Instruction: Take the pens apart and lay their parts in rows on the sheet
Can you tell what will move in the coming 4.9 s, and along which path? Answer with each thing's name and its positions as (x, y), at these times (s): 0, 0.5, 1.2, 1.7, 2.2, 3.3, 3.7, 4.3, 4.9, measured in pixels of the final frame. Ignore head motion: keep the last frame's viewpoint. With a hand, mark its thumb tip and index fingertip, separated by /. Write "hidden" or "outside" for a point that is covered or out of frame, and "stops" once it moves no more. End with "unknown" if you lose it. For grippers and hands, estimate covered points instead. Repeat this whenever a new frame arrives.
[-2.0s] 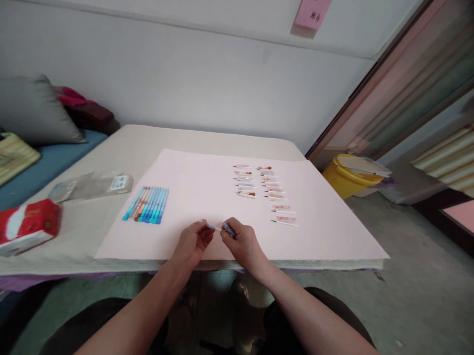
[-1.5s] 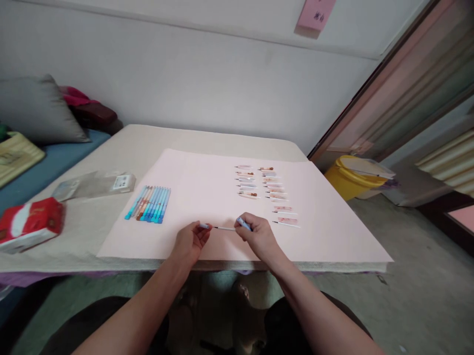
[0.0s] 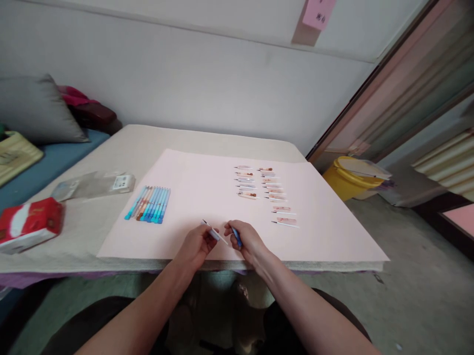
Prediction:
blue pen: (234, 236) (220, 235) (211, 224) (241, 205) stops
right hand: (229, 223)/(226, 228) (219, 232)/(215, 228) (216, 232)/(209, 229) (248, 208)/(242, 208) (250, 206)/(242, 202) (250, 204)/(250, 208) (246, 202)/(248, 204) (245, 211)/(245, 205) (249, 208)/(244, 203)

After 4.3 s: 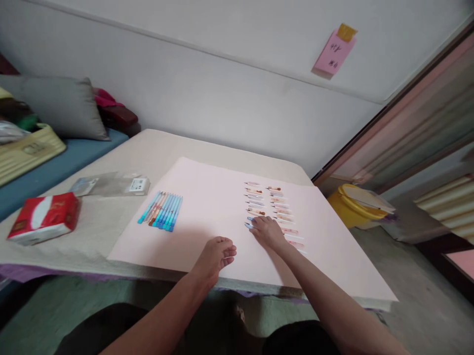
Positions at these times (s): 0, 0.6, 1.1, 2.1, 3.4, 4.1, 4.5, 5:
blue pen: (250, 225) (251, 222) (250, 222) (259, 222) stops
blue pen: (177, 214) (177, 214) (177, 214) (177, 214) (181, 206) (234, 238) (233, 236) (237, 254)
left hand: (235, 242)/(232, 244) (234, 240)/(231, 242) (234, 240)/(232, 241) (231, 249)/(229, 249) (181, 219)/(180, 220) (244, 250)/(238, 253) (239, 251)/(238, 252) (230, 234)/(230, 231)
right hand: (254, 229)/(255, 222) (259, 227)/(255, 221) (256, 231)/(250, 225) (249, 250)/(252, 241) (245, 264)/(241, 258) (240, 245)/(236, 248) (237, 244)/(235, 248) (239, 247)/(232, 256)

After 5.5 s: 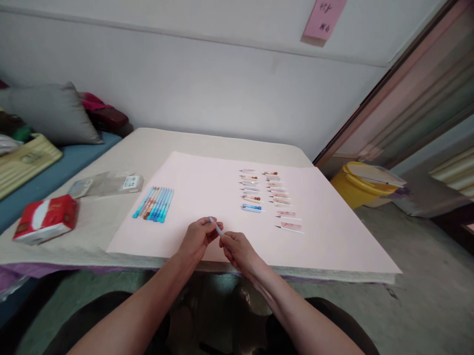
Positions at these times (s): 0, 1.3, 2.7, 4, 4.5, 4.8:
blue pen: (223, 236) (226, 236) (223, 234) (226, 226) stops
left hand: (217, 223)/(216, 221) (220, 222)/(220, 220) (207, 215)/(205, 216) (194, 209)/(192, 209) stops
right hand: (222, 238)/(222, 245) (225, 234)/(224, 244) (226, 237)/(222, 244) (237, 231)/(238, 237) stops

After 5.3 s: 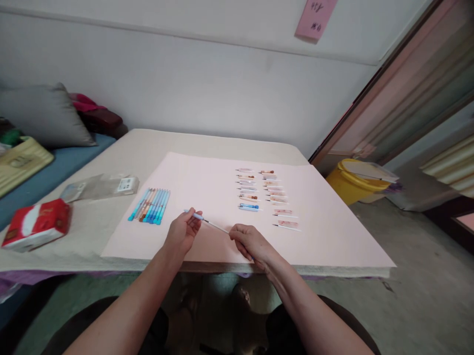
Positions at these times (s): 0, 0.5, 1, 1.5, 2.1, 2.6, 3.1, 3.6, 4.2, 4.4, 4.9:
blue pen: (220, 229) (222, 230) (222, 231) (222, 231) (221, 229) (220, 235) (236, 234) (225, 238) (216, 230) (218, 231) (222, 230)
left hand: (194, 209)/(194, 210) (202, 216)/(199, 217) (200, 217)/(199, 219) (198, 216)/(196, 218) (215, 223)/(216, 224) (214, 227)/(212, 227) (221, 232)/(219, 233) (225, 235)/(226, 235) (223, 231)/(221, 231) (223, 231)/(222, 231) (227, 233)/(226, 230)
right hand: (231, 234)/(233, 240) (231, 235)/(232, 241) (231, 235)/(232, 241) (231, 235)/(233, 241) (231, 230)/(232, 236) (224, 233)/(224, 242) (238, 217)/(229, 221) (222, 229)/(220, 226) (220, 236)/(210, 234) (221, 240)/(210, 234) (227, 235)/(216, 229)

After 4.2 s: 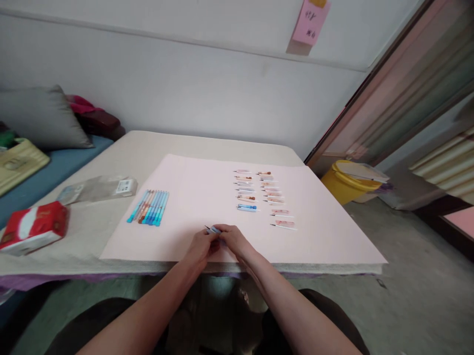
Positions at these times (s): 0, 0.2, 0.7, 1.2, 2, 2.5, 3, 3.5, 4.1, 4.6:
blue pen: (216, 231) (217, 232) (221, 230) (244, 220) (240, 220) (249, 220) stops
light blue pen with teal end: (163, 209) (163, 209) (163, 209) (163, 209) (163, 209) (163, 209) (165, 201) (188, 212) (229, 220) (219, 234)
left hand: (222, 232)/(220, 231) (222, 231)/(221, 231) (226, 233)/(225, 231) (222, 231)/(219, 230) (220, 229)/(218, 228) (214, 225)/(214, 224) (165, 214)/(166, 214) (191, 220)/(188, 216) (227, 241)/(228, 231) (209, 216)/(210, 213)
right hand: (219, 236)/(209, 235) (220, 240)/(209, 234) (226, 235)/(215, 229) (250, 224)/(240, 218) (242, 225)/(237, 221) (227, 256)/(222, 255) (228, 260)/(222, 258) (222, 252)/(217, 251) (224, 231)/(222, 235) (220, 237)/(214, 242)

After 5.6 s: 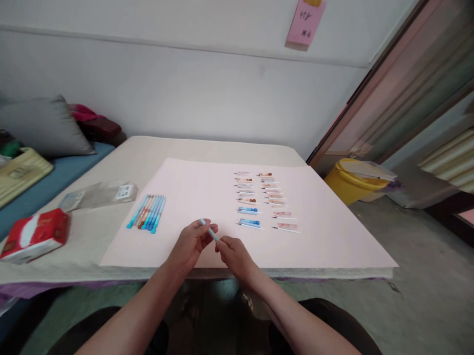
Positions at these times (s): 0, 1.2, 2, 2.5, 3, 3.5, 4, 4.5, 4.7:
light blue pen with teal end: (216, 238) (213, 239) (216, 239) (218, 239) (218, 236) (223, 233) (224, 238) (231, 243) (230, 243)
left hand: (210, 225)/(210, 223) (207, 223)/(203, 228) (205, 222)/(203, 226) (204, 221)/(202, 225) (201, 219)/(198, 223) (195, 217)/(193, 219) (214, 228)/(211, 230) (211, 227)/(208, 228) (217, 234)/(215, 235)
right hand: (218, 242)/(218, 253) (218, 244)/(218, 254) (221, 236)/(222, 246) (221, 242)/(224, 249) (223, 242)/(225, 248) (230, 238)/(232, 244) (224, 241)/(227, 247) (229, 230)/(225, 239) (229, 231)/(224, 235)

